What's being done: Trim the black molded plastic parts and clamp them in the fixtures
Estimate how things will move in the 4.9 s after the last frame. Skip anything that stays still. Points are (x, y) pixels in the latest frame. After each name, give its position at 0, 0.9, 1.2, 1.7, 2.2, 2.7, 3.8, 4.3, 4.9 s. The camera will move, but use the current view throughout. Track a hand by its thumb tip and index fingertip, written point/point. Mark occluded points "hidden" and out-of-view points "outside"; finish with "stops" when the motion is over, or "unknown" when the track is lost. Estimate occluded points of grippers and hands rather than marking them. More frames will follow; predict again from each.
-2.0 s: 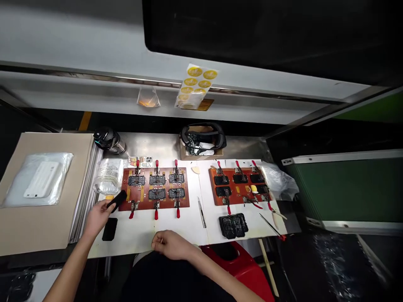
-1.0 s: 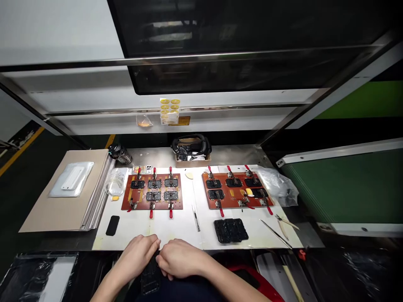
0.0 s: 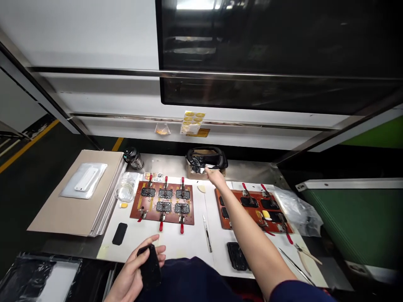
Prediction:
black molded plastic part: (150, 266) (148, 272) (152, 266) (157, 259) (158, 254) (156, 256) (161, 260) (166, 268) (159, 257)
metal utility knife: (207, 235) (187, 241) (156, 273) (159, 271) (158, 264) (164, 250) (190, 238) (170, 243) (163, 266)
left hand: (149, 248)/(157, 238) (158, 264)/(162, 254) (159, 265)/(162, 246) (164, 256)/(168, 242) (165, 250)/(168, 238) (164, 251)/(167, 239) (162, 249)/(164, 240) (176, 271)/(179, 263) (166, 254)/(167, 237)
right hand: (206, 168)/(208, 178) (186, 245)/(183, 256) (158, 282)/outside (159, 275)/(171, 292) (160, 267)/(167, 282) (164, 257)/(173, 273) (176, 240)/(178, 231) (165, 262)/(168, 258) (160, 270)/(172, 286)

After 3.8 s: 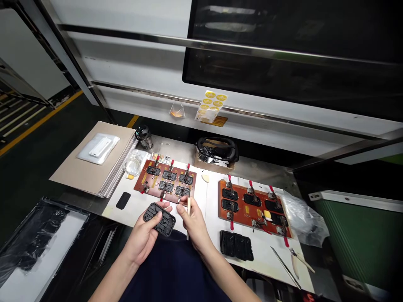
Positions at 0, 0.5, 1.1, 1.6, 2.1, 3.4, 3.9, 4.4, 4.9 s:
black molded plastic part: (160, 219) (163, 227) (159, 217) (160, 214) (158, 214) (155, 216) (155, 216) (161, 223) (163, 225)
metal utility knife: (188, 213) (168, 212) (159, 224) (158, 221) (161, 218) (158, 219) (161, 217) (205, 215) hidden
left hand: (162, 211)/(164, 205) (172, 231)/(175, 227) (165, 216)/(168, 203) (166, 213)/(170, 201) (162, 214)/(167, 202) (160, 215)/(165, 206) (161, 214)/(165, 206) (160, 208)/(167, 203) (164, 214)/(169, 207)
right hand: (177, 206)/(178, 202) (163, 221)/(167, 219) (159, 225)/(166, 240) (158, 223)/(165, 237) (161, 219)/(169, 234) (158, 219)/(167, 235) (161, 217)/(169, 232) (201, 211)/(201, 214) (193, 207)/(190, 217)

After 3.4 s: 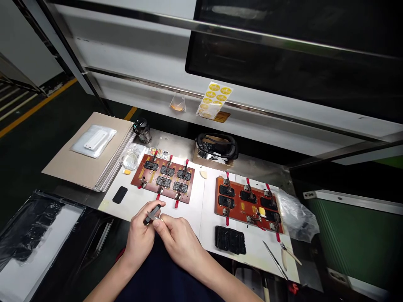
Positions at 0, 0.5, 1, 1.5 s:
black molded plastic part: (152, 215) (153, 215) (159, 222) (161, 224)
metal utility knife: (156, 219) (159, 216) (202, 211) hidden
right hand: (156, 219)/(164, 234) (159, 216)/(167, 232) (198, 208)/(199, 210) (191, 204)/(188, 214)

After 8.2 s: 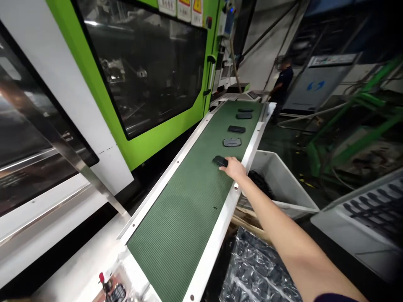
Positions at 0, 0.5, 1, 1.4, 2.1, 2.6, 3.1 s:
black molded plastic part: (220, 161) (201, 202) (153, 259) hidden hidden hidden hidden
right hand: (223, 166)/(225, 159) (198, 195)/(201, 186) (145, 263)/(146, 254) unknown

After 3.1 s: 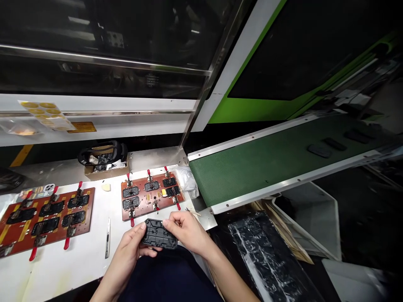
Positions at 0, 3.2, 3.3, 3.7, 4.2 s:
black molded plastic part: (159, 234) (154, 196) stops
left hand: (148, 222)/(157, 229) (144, 196)/(141, 195) (137, 195)/(134, 195) (131, 202)/(129, 198) (130, 203)/(128, 198)
right hand: (164, 223)/(175, 234) (157, 214)/(162, 218) (151, 214)/(155, 220) (127, 220)/(132, 220) (123, 213)/(127, 219)

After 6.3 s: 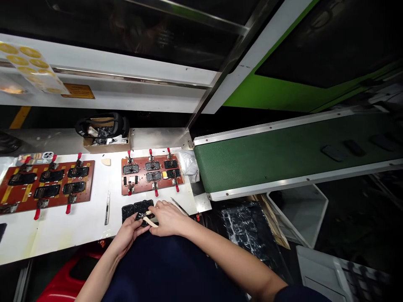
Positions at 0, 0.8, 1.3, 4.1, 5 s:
black molded plastic part: (142, 219) (133, 236) (135, 217) hidden hidden
cream-handled cutting pliers: (150, 218) (150, 226) (167, 207) stops
left hand: (145, 219)/(147, 212) (146, 233)/(145, 228) (141, 223)/(140, 220) (140, 218)/(149, 215) outside/(5, 262)
right hand: (151, 231)/(151, 213) (151, 234)/(154, 233) (161, 211)/(163, 204) unknown

